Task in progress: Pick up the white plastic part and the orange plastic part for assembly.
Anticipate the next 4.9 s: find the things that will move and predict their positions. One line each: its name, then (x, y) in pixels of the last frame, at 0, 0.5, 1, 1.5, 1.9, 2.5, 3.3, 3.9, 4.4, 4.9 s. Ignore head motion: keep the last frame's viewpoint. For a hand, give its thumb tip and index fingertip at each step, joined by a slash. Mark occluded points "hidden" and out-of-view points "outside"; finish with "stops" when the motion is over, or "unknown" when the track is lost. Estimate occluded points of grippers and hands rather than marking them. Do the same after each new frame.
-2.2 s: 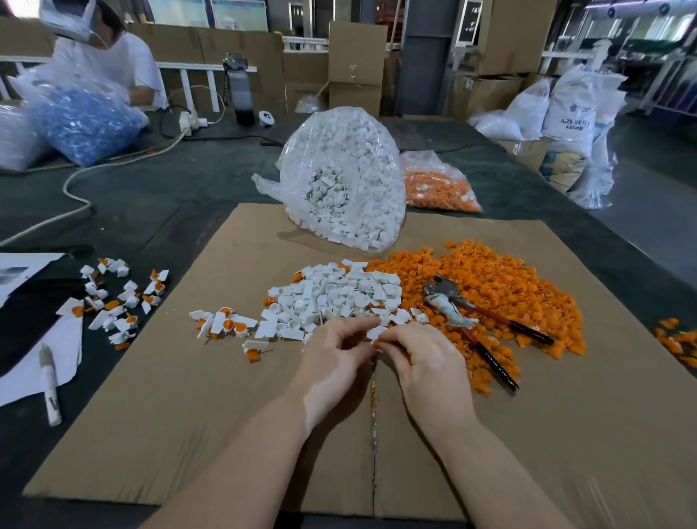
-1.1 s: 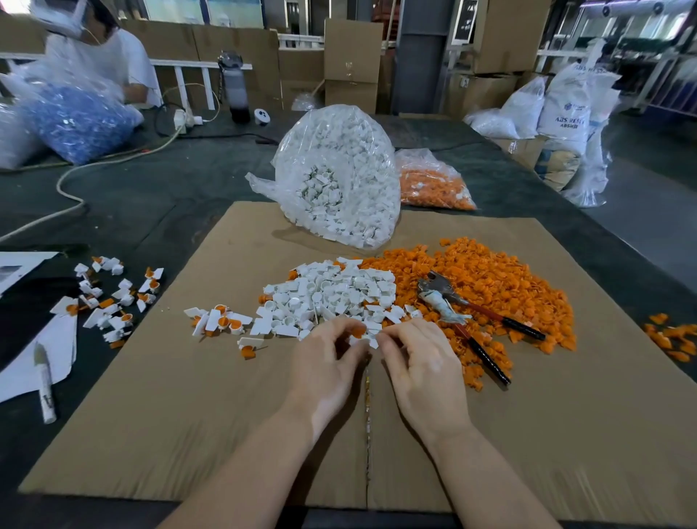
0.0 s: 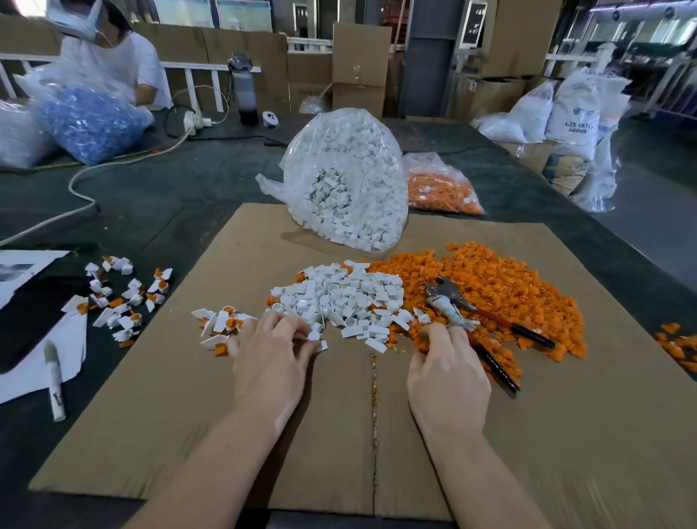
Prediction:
left hand: (317, 330)/(310, 326) (373, 326)/(378, 312) (369, 330)/(375, 328) (378, 330)/(382, 320) (380, 336)/(382, 335) (382, 338)/(382, 337) (377, 339)/(374, 337) (370, 331)/(378, 331) (379, 338)/(377, 332) (378, 335)/(374, 329)
right hand: (418, 355)/(422, 341) (423, 340)/(412, 321) (409, 352)/(414, 346) (420, 337)/(415, 322) (407, 332)/(402, 328) (398, 338)/(393, 335) (391, 351)/(400, 361) (379, 353)/(387, 342) (391, 343)/(391, 325) (417, 342)/(407, 325)

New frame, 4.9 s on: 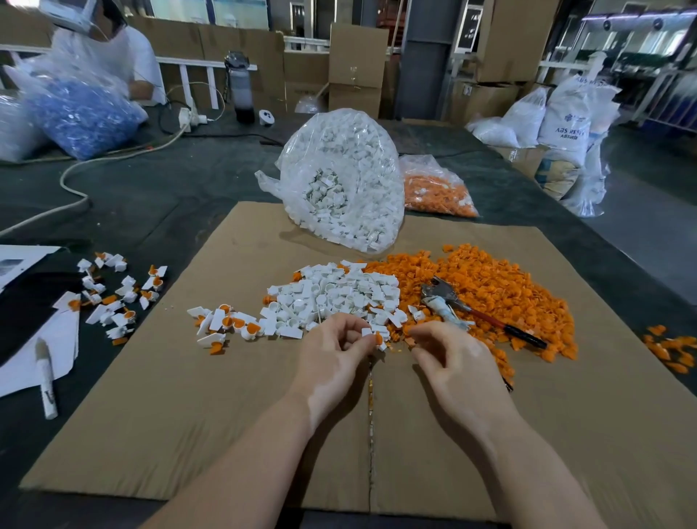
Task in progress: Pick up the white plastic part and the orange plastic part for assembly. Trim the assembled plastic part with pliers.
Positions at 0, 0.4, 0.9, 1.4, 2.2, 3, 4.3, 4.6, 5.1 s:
pliers with red and black handles: (462, 316) (462, 316) (462, 316) (462, 316) (403, 349) (399, 354) (459, 315) stops
white plastic part: (368, 333) (369, 333) (370, 333) (368, 332) (351, 316) (348, 316) (366, 325) (367, 328) (365, 334)
orange plastic part: (378, 339) (378, 337) (379, 339) (378, 338) (359, 318) (356, 319) hidden (369, 334) (364, 339)
left hand: (374, 335)/(371, 328) (374, 338)/(374, 331) (376, 337)/(374, 330) (374, 334)/(369, 327) (357, 318)/(356, 314) (351, 317)/(352, 315) (358, 324)/(370, 313) (373, 338)/(372, 312) (375, 337)/(377, 312)
right hand: (413, 341)/(403, 325) (377, 342)/(370, 329) (373, 346)/(373, 326) (459, 335)/(477, 325) (399, 344)/(411, 377) (377, 352)/(400, 366) (377, 335)/(375, 332) (385, 337)/(379, 327) (379, 341)/(377, 337)

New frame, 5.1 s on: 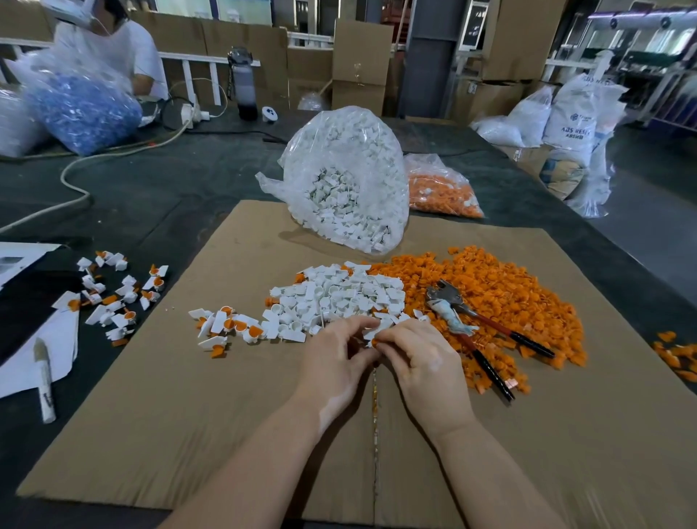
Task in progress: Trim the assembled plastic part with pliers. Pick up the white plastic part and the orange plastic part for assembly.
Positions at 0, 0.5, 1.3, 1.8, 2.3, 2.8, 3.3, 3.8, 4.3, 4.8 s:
white plastic part: hidden hidden hidden hidden (297, 311) (371, 327) (372, 329) (384, 344) (369, 329) (372, 332)
orange plastic part: hidden hidden hidden hidden hidden (393, 328) (382, 337) (386, 347) (380, 337) (380, 338)
left hand: (380, 342)/(382, 316) (371, 328)/(373, 314) (281, 314)/(268, 321) (290, 315)/(276, 319) (298, 311)/(297, 311) (374, 325)/(375, 329) (371, 331)/(374, 330) (379, 340)/(382, 338) (368, 333)/(374, 321) (369, 332)/(378, 321)
right hand: (384, 346)/(382, 342) (391, 334)/(393, 332) (425, 331)/(422, 324) (411, 341)/(419, 334) (406, 337)/(413, 336) (400, 331)/(396, 323) (392, 335)/(387, 330) (396, 347)/(394, 346) (400, 333)/(392, 322) (383, 341)/(380, 322)

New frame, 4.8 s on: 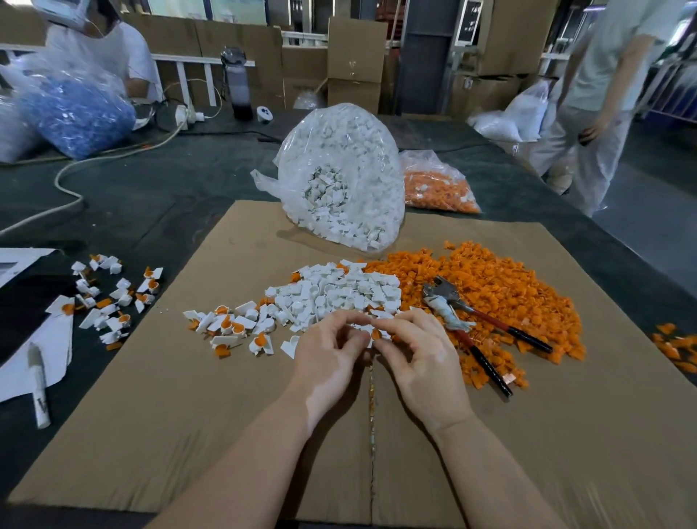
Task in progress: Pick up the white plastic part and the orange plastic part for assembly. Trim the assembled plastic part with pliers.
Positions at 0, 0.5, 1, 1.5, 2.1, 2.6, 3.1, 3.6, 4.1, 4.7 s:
pliers with red and black handles: (464, 319) (464, 319) (463, 316) (415, 325) (404, 337) (400, 348) (458, 312) stops
white plastic part: (367, 330) (367, 328) (367, 318) (357, 308) (351, 308) (348, 312) (363, 318) (367, 333) (371, 340) hidden
orange plastic part: (376, 336) (376, 334) (375, 324) (366, 308) (359, 309) (362, 319) (366, 330) (370, 341) hidden hidden
left hand: (365, 331)/(373, 319) (373, 329)/(375, 321) (371, 319)/(369, 312) (363, 308)/(360, 302) (353, 307)/(351, 301) (354, 315)/(353, 306) (357, 316)/(371, 304) (359, 324)/(376, 310) (386, 349)/(383, 323) (280, 310)/(282, 300)
right hand: (379, 339)/(376, 320) (375, 340)/(375, 318) (460, 334)/(483, 321) (408, 321)/(416, 341) (395, 341)/(411, 361) (387, 343)/(408, 359) (440, 320)/(473, 306) (380, 349)/(376, 340) (380, 348)/(379, 347) (381, 338)/(385, 346)

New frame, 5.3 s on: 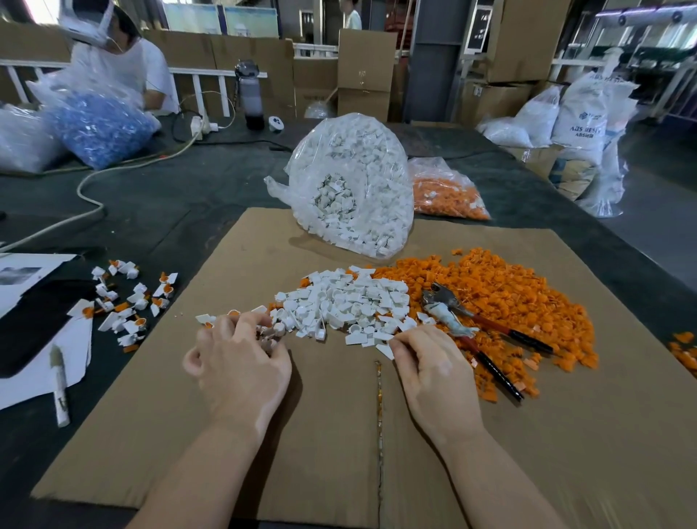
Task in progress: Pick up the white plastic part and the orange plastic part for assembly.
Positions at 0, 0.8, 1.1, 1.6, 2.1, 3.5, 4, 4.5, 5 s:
orange plastic part: hidden hidden hidden hidden (403, 345) (382, 347) (382, 348) (383, 348) (381, 336)
left hand: (273, 338)/(268, 319) (352, 347)/(358, 338) (388, 340)/(388, 334) (379, 340)/(378, 323) (380, 344)/(376, 338) (371, 343)/(381, 329) (374, 345)/(381, 334) (379, 345)/(382, 336) (379, 333)/(378, 325)
right hand: (396, 343)/(398, 351) (418, 348)/(430, 343) (414, 354)/(423, 345) (413, 347)/(412, 334) (404, 343)/(407, 343) (381, 355)/(378, 333) (381, 355)/(379, 339) (379, 355)/(380, 341) (465, 328)/(495, 304)

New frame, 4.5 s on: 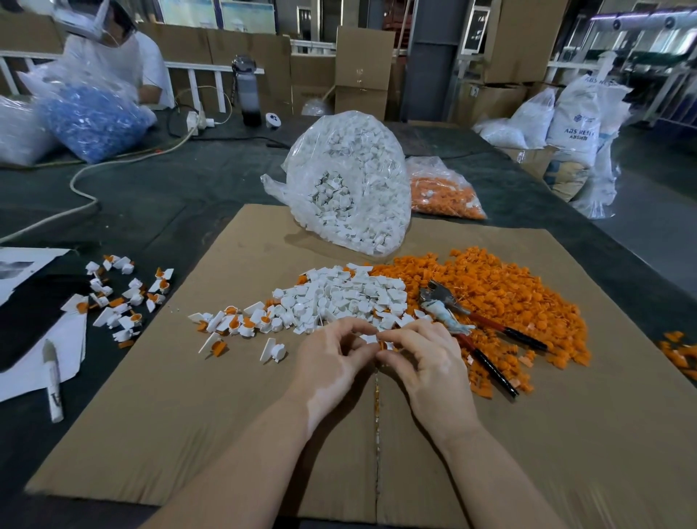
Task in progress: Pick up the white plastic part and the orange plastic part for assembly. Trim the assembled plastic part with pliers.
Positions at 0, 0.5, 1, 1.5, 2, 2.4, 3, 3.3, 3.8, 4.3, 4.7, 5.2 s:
pliers with red and black handles: (462, 321) (461, 320) (446, 317) (405, 338) (402, 349) (443, 327) (463, 324) stops
white plastic part: (370, 339) (369, 329) (361, 313) (353, 309) (351, 312) (354, 318) (373, 336) (372, 340) (370, 352) hidden hidden hidden
orange plastic part: (380, 345) (379, 333) (371, 315) (361, 310) (365, 321) (369, 330) (374, 344) (375, 348) hidden hidden hidden hidden
bunch of assembled white and orange parts: (229, 326) (229, 326) (229, 326) (229, 326) (229, 326) (229, 326) (229, 326) (229, 326) (229, 326) (229, 326) (195, 320) (201, 319)
left hand: (377, 342)/(380, 333) (377, 330)/(375, 321) (372, 312)/(365, 304) (358, 313)/(355, 304) (356, 316)/(354, 307) (361, 316)/(362, 305) (364, 328)/(379, 314) (381, 355)/(383, 320) (384, 349)/(388, 332) (292, 332)/(300, 328) (238, 323)/(228, 303) (318, 306)/(296, 278)
right hand: (377, 352)/(377, 337) (462, 325)/(491, 302) (433, 317)/(451, 319) (397, 350)/(409, 369) (391, 354)/(409, 364) (423, 335)/(444, 320) (390, 347)/(384, 329) (384, 346)/(381, 346) (381, 347)/(384, 347) (387, 347)/(391, 351) stops

